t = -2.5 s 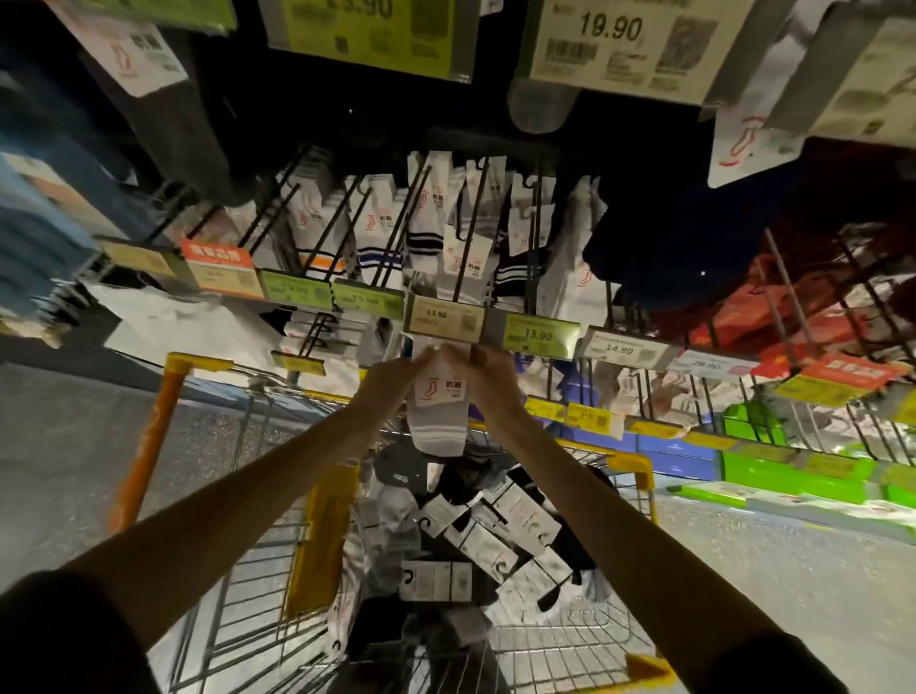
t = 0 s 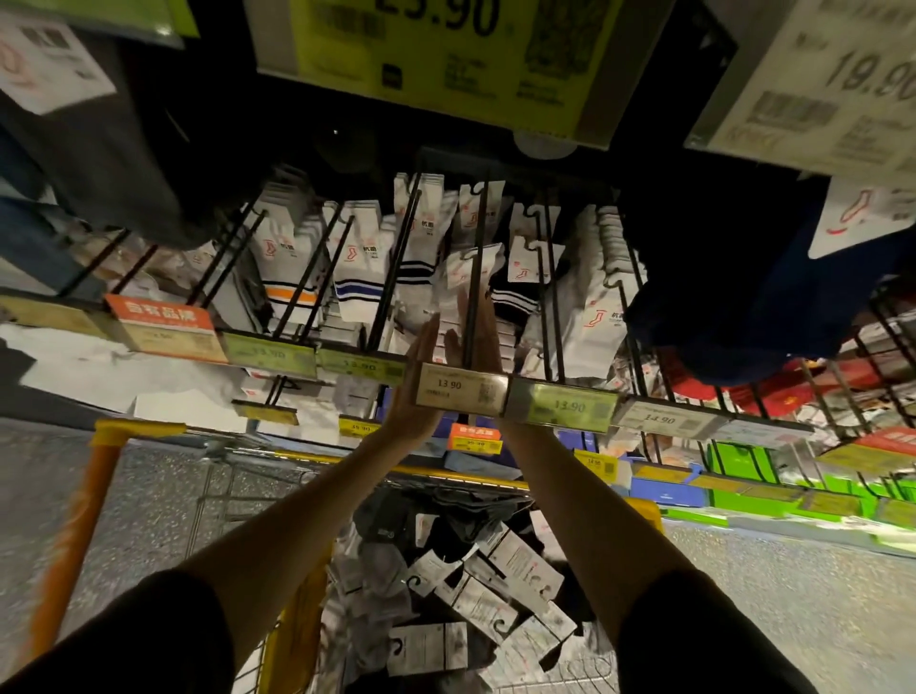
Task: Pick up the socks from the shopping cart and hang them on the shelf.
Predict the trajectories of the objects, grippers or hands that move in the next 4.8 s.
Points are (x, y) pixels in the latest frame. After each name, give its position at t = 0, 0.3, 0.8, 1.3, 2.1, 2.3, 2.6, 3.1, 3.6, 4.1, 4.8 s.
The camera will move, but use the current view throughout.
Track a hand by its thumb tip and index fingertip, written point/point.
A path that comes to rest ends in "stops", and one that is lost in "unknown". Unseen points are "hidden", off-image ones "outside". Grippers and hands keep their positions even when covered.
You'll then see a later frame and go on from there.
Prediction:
dark gray ankle socks: (434, 658) (434, 658) (434, 658) (434, 658) (434, 658) (434, 658) (419, 658) (458, 678) (386, 668) (377, 665) (407, 647)
light gray socks: hidden hidden hidden hidden hidden hidden hidden outside outside (436, 671) outside

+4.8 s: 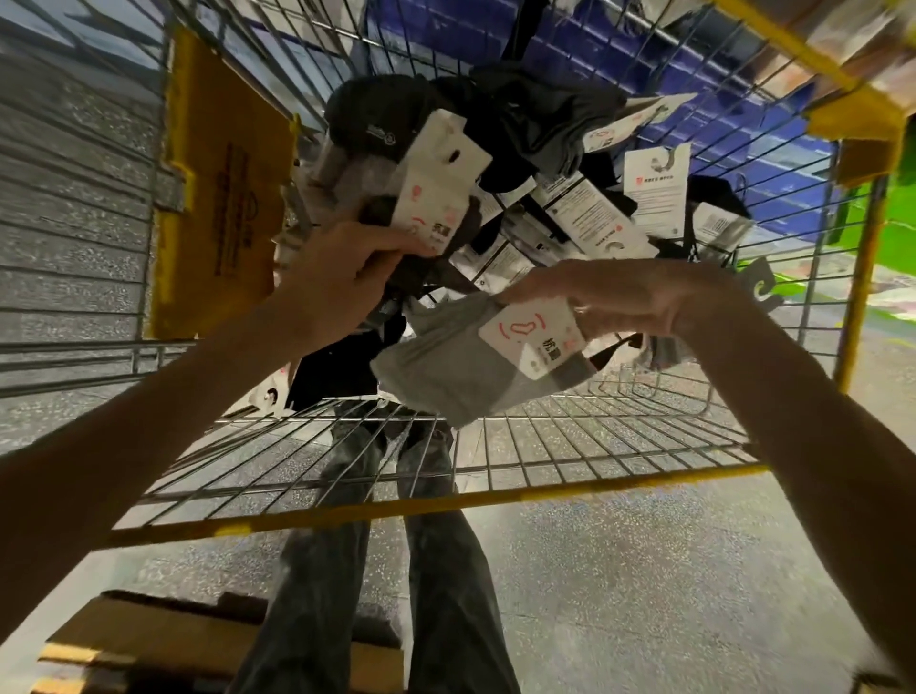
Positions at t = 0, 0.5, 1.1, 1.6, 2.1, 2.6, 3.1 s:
dark gray ankle socks: (415, 243) (369, 271) (378, 247) (369, 258) (372, 257) (299, 209) hidden
light gray socks: (479, 355) (424, 284) (433, 287) (425, 301) (431, 305) (393, 242) (437, 145)
black socks with white stripes: (595, 331) (595, 331) (595, 331) (607, 332) (536, 323) (593, 259) (915, 78)
left hand: (400, 258)/(430, 258) (406, 264)/(402, 246) (427, 271)/(421, 256) (420, 279)/(411, 265) (425, 285)/(417, 270) (376, 219)/(361, 208) (392, 143)/(362, 160)
right hand: (503, 291)/(502, 308) (497, 236)/(479, 258) (520, 356)/(524, 336) (512, 348)/(544, 301) (526, 307)/(520, 303) (593, 203)/(580, 220) (860, 14)/(765, 40)

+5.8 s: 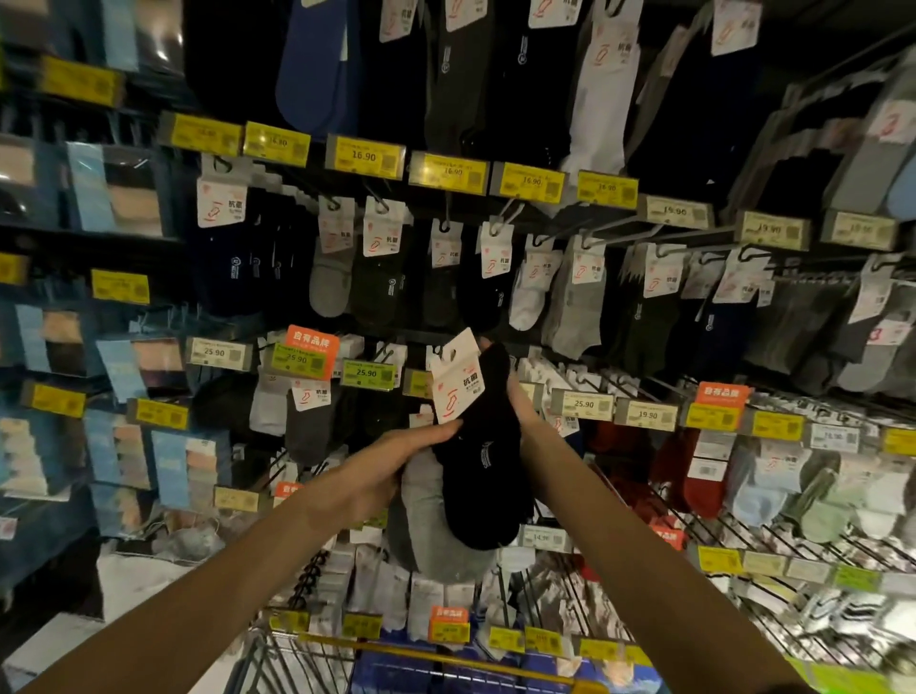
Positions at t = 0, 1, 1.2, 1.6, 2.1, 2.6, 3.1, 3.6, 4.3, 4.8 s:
dark gray ankle socks: (405, 494) (423, 360) (439, 348) (439, 325) (441, 317) (425, 315) (423, 320) (411, 325) (472, 351) (539, 347)
light gray socks: (429, 522) (460, 352) (470, 336) (471, 314) (472, 311) (459, 310) (457, 313) (448, 309) (511, 336) (584, 352)
black ankle socks: (479, 444) (515, 327) (516, 315) (508, 299) (515, 294) (505, 296) (503, 298) (499, 291) (492, 278) (492, 278)
left hand: (461, 429)/(471, 428) (515, 311)/(477, 325) (525, 292)/(488, 311) (517, 274)/(494, 285) (517, 271)/(497, 281) (507, 272)/(484, 283) (507, 277)/(491, 283) (465, 298)/(461, 285) (530, 316)/(493, 242) (583, 302)/(581, 298)
right hand: (478, 347)/(454, 377) (525, 241)/(524, 244) (532, 230)/(529, 236) (530, 209)/(531, 206) (522, 202)/(528, 195) (523, 202)/(527, 198) (519, 217)/(529, 206) (512, 245)/(530, 222) (527, 269)/(525, 274) (603, 296)/(612, 299)

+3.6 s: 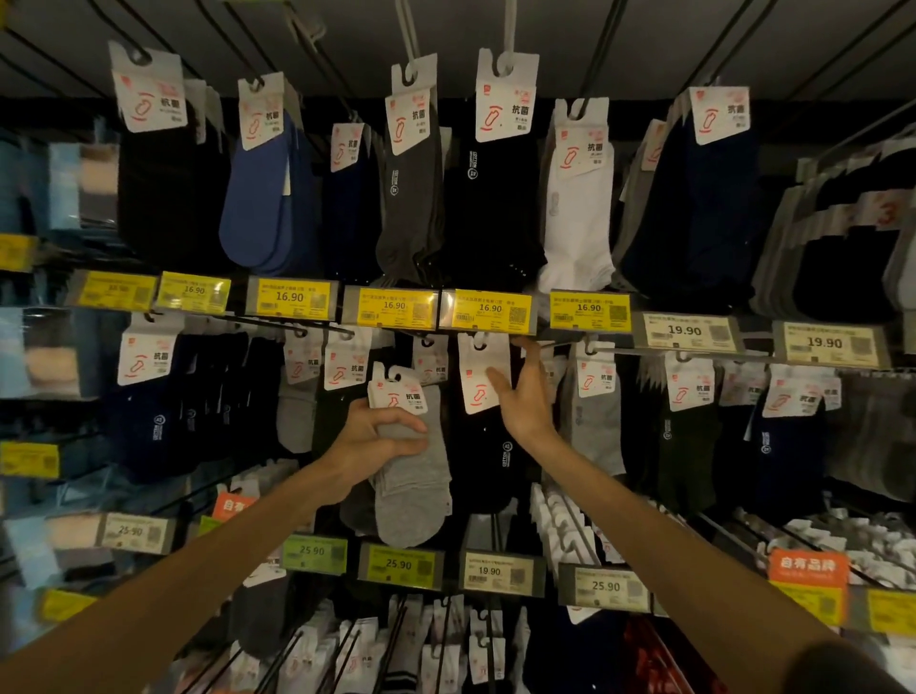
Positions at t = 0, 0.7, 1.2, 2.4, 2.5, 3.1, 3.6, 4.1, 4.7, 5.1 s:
dark gray ankle socks: (359, 494) (430, 538) (524, 529) (451, 575) (442, 621) outside outside outside outside outside
light gray socks: (409, 465) (488, 503) (580, 521) (583, 574) (572, 602) outside outside outside (502, 680) (500, 678)
black ankle socks: (487, 422) (479, 400) stops
left hand: (431, 449)/(425, 432) (507, 484)/(457, 380) (577, 463)/(577, 451) (454, 530)/(467, 501) (449, 581)/(469, 565) outside outside/(448, 685) (487, 679)/(481, 660) (483, 661)/(477, 642) (480, 653)/(477, 634)
right hand: (491, 371)/(512, 342) (501, 416)/(502, 418) (607, 448)/(623, 444) (599, 505)/(590, 512) (581, 541)/(576, 545) outside (506, 658)/(507, 649) (506, 621)/(503, 607) (499, 596)/(502, 583) (502, 590)/(504, 580)

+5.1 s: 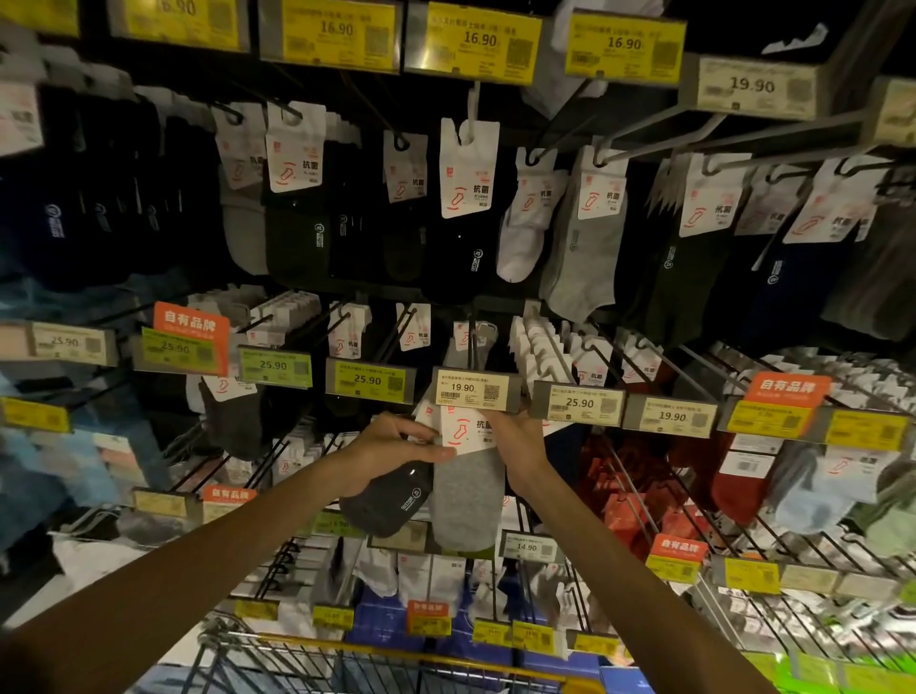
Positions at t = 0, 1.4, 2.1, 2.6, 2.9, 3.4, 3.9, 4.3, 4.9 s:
dark gray ankle socks: (389, 489) (403, 463) (331, 570) (226, 590) (203, 454) (272, 353) (327, 235) (326, 216) (332, 220)
light gray socks: (468, 477) (460, 357) stops
left hand: (449, 457)/(448, 442) (408, 457)/(415, 415) (357, 552)/(350, 472) (278, 529)/(289, 496) (250, 392)/(264, 358) (304, 281)/(311, 245) (341, 164)/(317, 86) (336, 152)/(311, 85) (351, 174)/(338, 115)
right hand: (474, 406)/(476, 398) (450, 405)/(446, 413) (385, 462)/(384, 467) (321, 443)/(325, 448) (292, 302)/(295, 294) (346, 192)/(343, 194) (353, 87)/(361, 81) (361, 86)/(361, 75) (357, 158)/(380, 101)

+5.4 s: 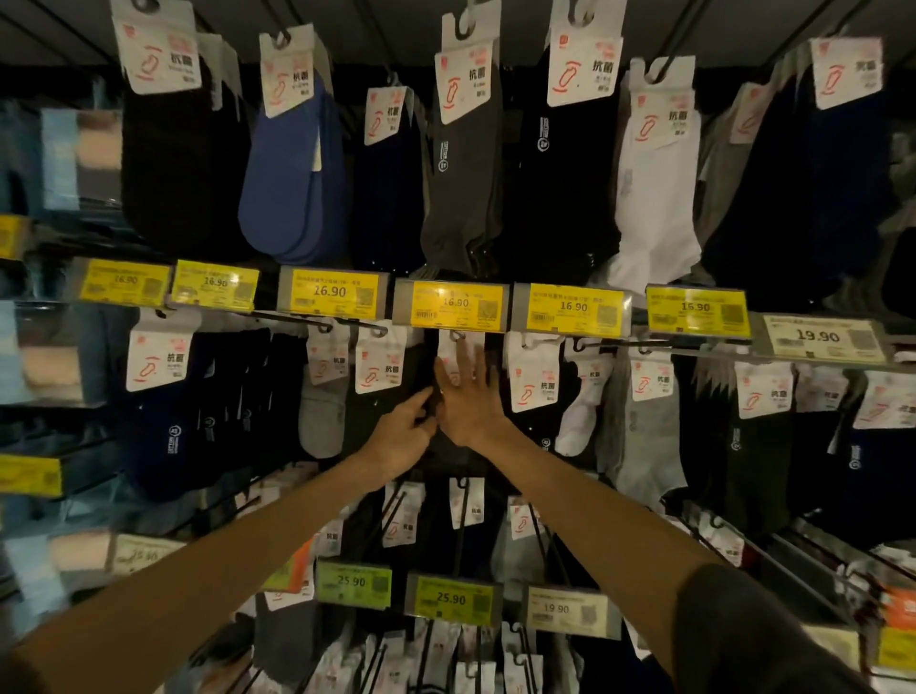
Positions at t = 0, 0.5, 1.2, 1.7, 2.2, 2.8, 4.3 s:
dark gray ankle socks: (458, 401) (460, 395) (443, 448) hidden hidden hidden hidden
left hand: (434, 422)/(432, 387) (417, 445)/(435, 416) (396, 651)/(432, 630) outside outside outside outside
right hand: (436, 401)/(442, 353) (439, 428)/(438, 409) (455, 627)/(450, 586) outside outside outside outside

